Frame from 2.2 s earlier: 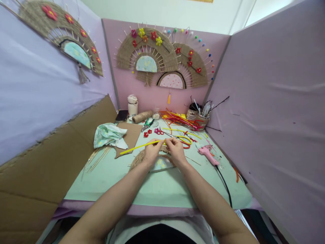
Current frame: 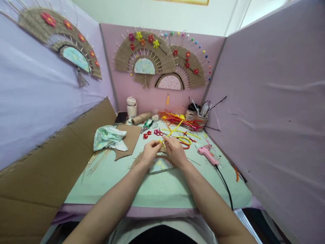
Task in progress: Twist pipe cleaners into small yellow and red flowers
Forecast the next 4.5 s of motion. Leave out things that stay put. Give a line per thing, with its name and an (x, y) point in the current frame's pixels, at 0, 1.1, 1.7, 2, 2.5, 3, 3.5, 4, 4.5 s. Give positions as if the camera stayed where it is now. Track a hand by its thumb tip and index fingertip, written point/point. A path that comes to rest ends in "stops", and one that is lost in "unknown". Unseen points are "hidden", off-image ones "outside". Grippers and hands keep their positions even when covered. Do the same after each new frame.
yellow pipe cleaner: (170, 134) (162, 137) (169, 135) (169, 136) (168, 135) (171, 137) (172, 153) (172, 156) (162, 142)
left hand: (163, 144)/(162, 146) (162, 142)/(160, 143) (164, 147)/(164, 149) (164, 148)/(164, 149) (163, 147)/(164, 149) (162, 146)/(161, 147) (159, 140)/(158, 140) (161, 143)/(163, 144) (162, 143)/(162, 144)
right hand: (166, 143)/(162, 138) (164, 142)/(162, 139) (166, 141)/(167, 140) (166, 144)/(165, 144) (165, 144)/(167, 140) (164, 144)/(165, 144) stops

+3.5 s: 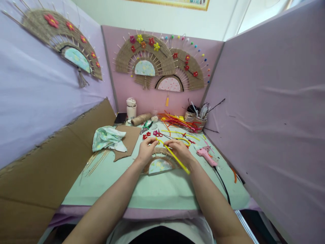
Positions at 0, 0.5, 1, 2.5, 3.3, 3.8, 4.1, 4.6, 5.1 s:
yellow pipe cleaner: (172, 154) (171, 157) (162, 143) (155, 135) (159, 138) (159, 138) (157, 141) (157, 141) (155, 136)
right hand: (168, 145)/(165, 145) (170, 143)/(167, 148) (167, 143)/(166, 146) (164, 143)/(164, 145) (164, 145)/(164, 147) (164, 143)/(164, 145) (164, 146)/(159, 141) (162, 146)/(159, 143) (164, 143)/(165, 146)

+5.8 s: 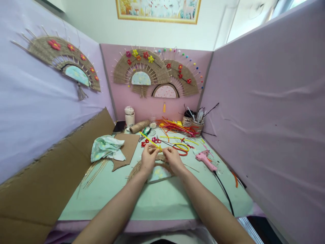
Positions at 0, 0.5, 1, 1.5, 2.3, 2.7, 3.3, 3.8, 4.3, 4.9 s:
yellow pipe cleaner: (154, 144) (151, 148) (152, 150) (152, 151) (151, 149) (153, 150) (155, 150) (161, 166) (157, 165) (158, 162)
left hand: (160, 149)/(156, 147) (160, 151)/(160, 153) (162, 152)/(161, 152) (160, 151)/(158, 152) (161, 151)/(160, 153) (158, 149)/(158, 150) (155, 148)/(158, 148) (164, 156)/(165, 159) (164, 156)/(163, 158) (163, 155)/(162, 155)
right hand: (162, 150)/(164, 153) (164, 148)/(163, 154) (163, 150)/(163, 153) (162, 151)/(161, 154) (162, 149)/(164, 156) (167, 144)/(163, 152) (163, 148)/(164, 153) (166, 157)/(168, 159) (162, 153)/(162, 155) (164, 149)/(164, 152)

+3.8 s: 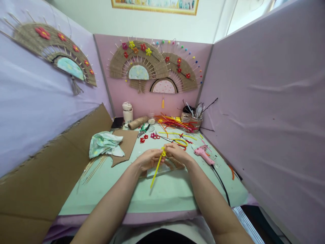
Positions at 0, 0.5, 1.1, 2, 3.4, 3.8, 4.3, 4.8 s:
yellow pipe cleaner: (160, 161) (156, 160) (157, 157) (158, 150) (158, 154) (158, 153) (161, 156) (161, 157)
right hand: (165, 151)/(167, 154) (161, 148)/(161, 149) (163, 144)/(163, 146) (161, 144)/(163, 150) (162, 146)/(162, 148) (163, 147)/(163, 149) (165, 150)/(165, 153) (164, 151)/(164, 154)

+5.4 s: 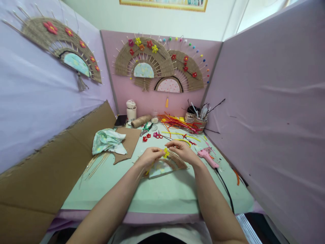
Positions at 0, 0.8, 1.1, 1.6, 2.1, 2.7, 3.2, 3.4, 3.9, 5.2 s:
yellow pipe cleaner: (165, 154) (164, 156) (162, 154) (161, 150) (161, 154) (160, 157) (159, 157) (159, 157) (160, 159) (161, 156)
left hand: (167, 152)/(165, 155) (165, 152)/(162, 155) (163, 153)/(161, 156) (161, 149)/(160, 150) (162, 147)/(161, 147) (163, 148)/(163, 148) (164, 149)/(163, 150) (163, 150)/(163, 152) (164, 149)/(164, 153) (163, 148)/(162, 147)
right hand: (170, 148)/(166, 147) (166, 150)/(167, 152) (165, 150)/(166, 152) (165, 145)/(164, 147) (163, 147)/(164, 148) (164, 149)/(164, 150) (164, 149)/(165, 151) (165, 151)/(166, 153) (166, 152)/(166, 153) (163, 146)/(164, 149)

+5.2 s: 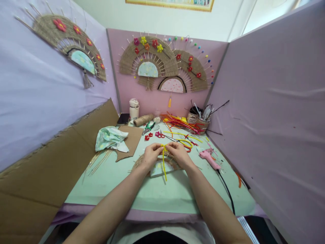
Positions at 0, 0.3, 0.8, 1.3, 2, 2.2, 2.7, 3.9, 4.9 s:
yellow pipe cleaner: (164, 155) (165, 154) (164, 155) (164, 154) (163, 153) (163, 153) (165, 153) (164, 148) (162, 152)

